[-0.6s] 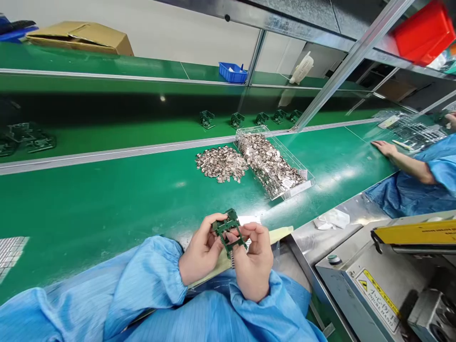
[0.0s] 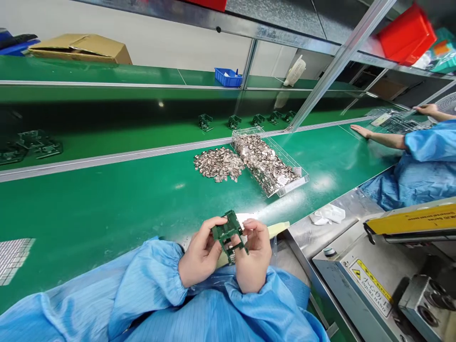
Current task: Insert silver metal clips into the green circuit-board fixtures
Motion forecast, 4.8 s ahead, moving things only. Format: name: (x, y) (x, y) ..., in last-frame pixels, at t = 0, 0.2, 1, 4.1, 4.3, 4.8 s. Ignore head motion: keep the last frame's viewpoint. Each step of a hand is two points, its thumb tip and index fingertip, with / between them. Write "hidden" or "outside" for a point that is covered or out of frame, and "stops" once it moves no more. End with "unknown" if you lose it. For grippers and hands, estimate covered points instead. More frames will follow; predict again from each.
green plastic fixture: hidden hidden outside (203, 128) stops
green plastic fixture: (41, 144) (41, 144) hidden (138, 169) (161, 195) (165, 203)
left hand: (224, 238)/(226, 222) (228, 238)/(229, 220) outside (144, 169)/(129, 155) (174, 199)/(163, 180) (176, 213)/(171, 178)
right hand: (233, 230)/(242, 228) (241, 235)/(250, 222) unknown

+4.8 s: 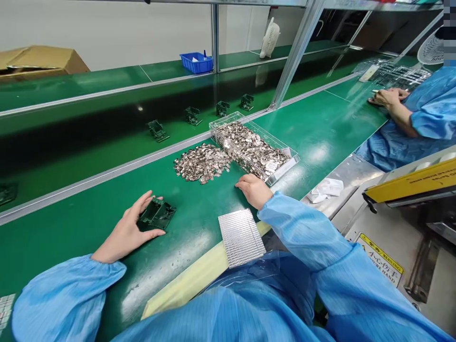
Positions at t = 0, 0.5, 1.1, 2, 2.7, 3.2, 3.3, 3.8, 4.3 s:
green plastic fixture: (156, 216) (168, 208) (240, 217) (243, 225) (246, 230) (245, 233) (245, 235) (245, 241) (250, 255)
small silver metal clip: hidden (261, 216) (273, 225) (264, 238) hidden hidden hidden hidden hidden
left hand: (164, 228)/(150, 191) (183, 218)/(166, 206) (248, 235)/(239, 210) (248, 241)/(240, 211) (245, 239)/(245, 216) (241, 236)/(242, 220) (241, 236)/(242, 221) (242, 242)/(243, 226) (245, 258)/(252, 240)
right hand: (238, 186)/(234, 188) (267, 221)/(257, 219) (277, 227)/(269, 225) (271, 238)/(273, 242) (257, 236)/(252, 236) (253, 233)/(251, 232) (252, 233)/(253, 233) (248, 239)/(255, 243) (252, 256)/(261, 263)

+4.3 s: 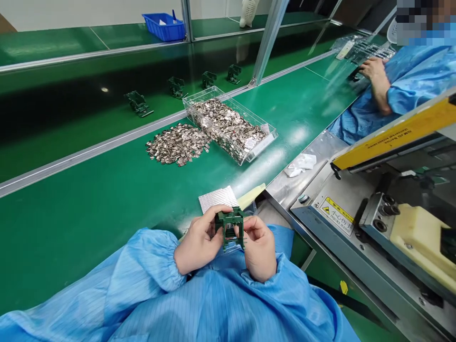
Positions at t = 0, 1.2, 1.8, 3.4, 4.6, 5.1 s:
green plastic fixture: hidden hidden hidden outside (314, 228) (307, 210)
green plastic fixture: (230, 227) (237, 196) (232, 192) hidden outside hidden
sheet of small white labels: (219, 209) (224, 224) (224, 224) hidden hidden (222, 210)
left hand: (227, 231)/(232, 213) (234, 198)/(236, 185) (232, 196)/(230, 181) (452, 259)/outside (313, 239)/(322, 218) (299, 216)/(309, 195)
right hand: (231, 227)/(241, 232) (242, 227)/(236, 239) (256, 219)/(254, 220) outside unknown

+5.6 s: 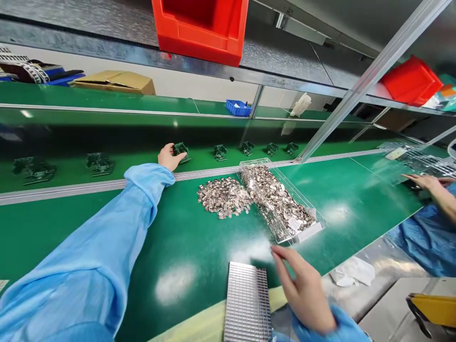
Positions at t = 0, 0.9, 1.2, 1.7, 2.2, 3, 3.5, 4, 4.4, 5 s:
green plastic fixture: (180, 152) (190, 155) stops
green plastic fixture: (100, 164) (100, 164) (109, 165) (220, 248) (244, 283) (245, 287) (245, 289) (245, 301) (269, 334) (272, 271)
small silver metal clip: hidden (250, 214) (256, 233) (259, 274) hidden hidden hidden hidden hidden hidden
left hand: (187, 156)/(176, 146) (120, 171)/(81, 150) (123, 176)/(93, 155) (228, 263)/(216, 235) (247, 300)/(243, 262) (242, 287)/(243, 264) (241, 288)/(243, 267) (242, 301)/(245, 275) (263, 328)/(262, 297) (268, 271)/(268, 250)
right hand: (280, 260)/(274, 251) (249, 216)/(250, 215) (254, 223)/(254, 230) (264, 276)/(262, 271) (246, 288)/(255, 282) (250, 287)/(257, 285) (246, 290)/(258, 293) (246, 303)/(263, 319) (276, 332)/(282, 335) (262, 338)/outside

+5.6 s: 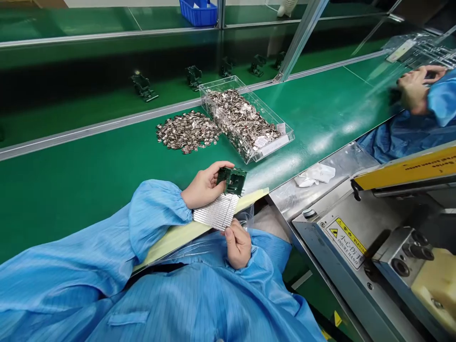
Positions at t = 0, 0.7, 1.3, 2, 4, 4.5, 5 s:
green plastic fixture: hidden hidden hidden outside (144, 84) (134, 97) (134, 97)
green plastic fixture: (232, 181) (229, 185) (235, 193) outside hidden hidden hidden
left hand: (229, 185)/(233, 167) (228, 188)/(230, 170) (226, 194)/(233, 178) (389, 280)/(407, 251) (144, 90)/(129, 73) (99, 108)/(68, 90) (39, 133)/outside
right hand: (228, 229)/(221, 239) (248, 204)/(245, 202) (232, 190)/(237, 196) unknown

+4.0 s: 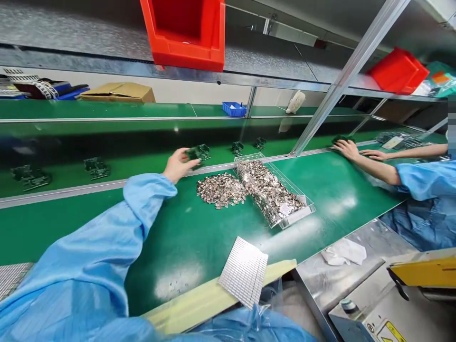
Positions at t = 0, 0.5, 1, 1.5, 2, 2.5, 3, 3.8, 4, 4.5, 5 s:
green plastic fixture: (197, 154) (185, 157) stops
green plastic fixture: (96, 168) (96, 168) (96, 168) (135, 176) (215, 261) (226, 279) (224, 280) (228, 305) (235, 310) (259, 259) (258, 260)
sheet of small white labels: (244, 272) (244, 272) (244, 272) (244, 272) (244, 272) (244, 272) (244, 272) (244, 272) (244, 272) (249, 288) (248, 288)
left hand: (201, 161)/(194, 150) (163, 165)/(150, 153) (114, 176)/(80, 158) (149, 183)/(133, 172) (220, 282)/(211, 249) (224, 291)/(223, 266) (220, 284)/(222, 268) (222, 306)/(228, 286) (229, 310)/(234, 288) (260, 264)/(253, 245) (257, 266)/(255, 247)

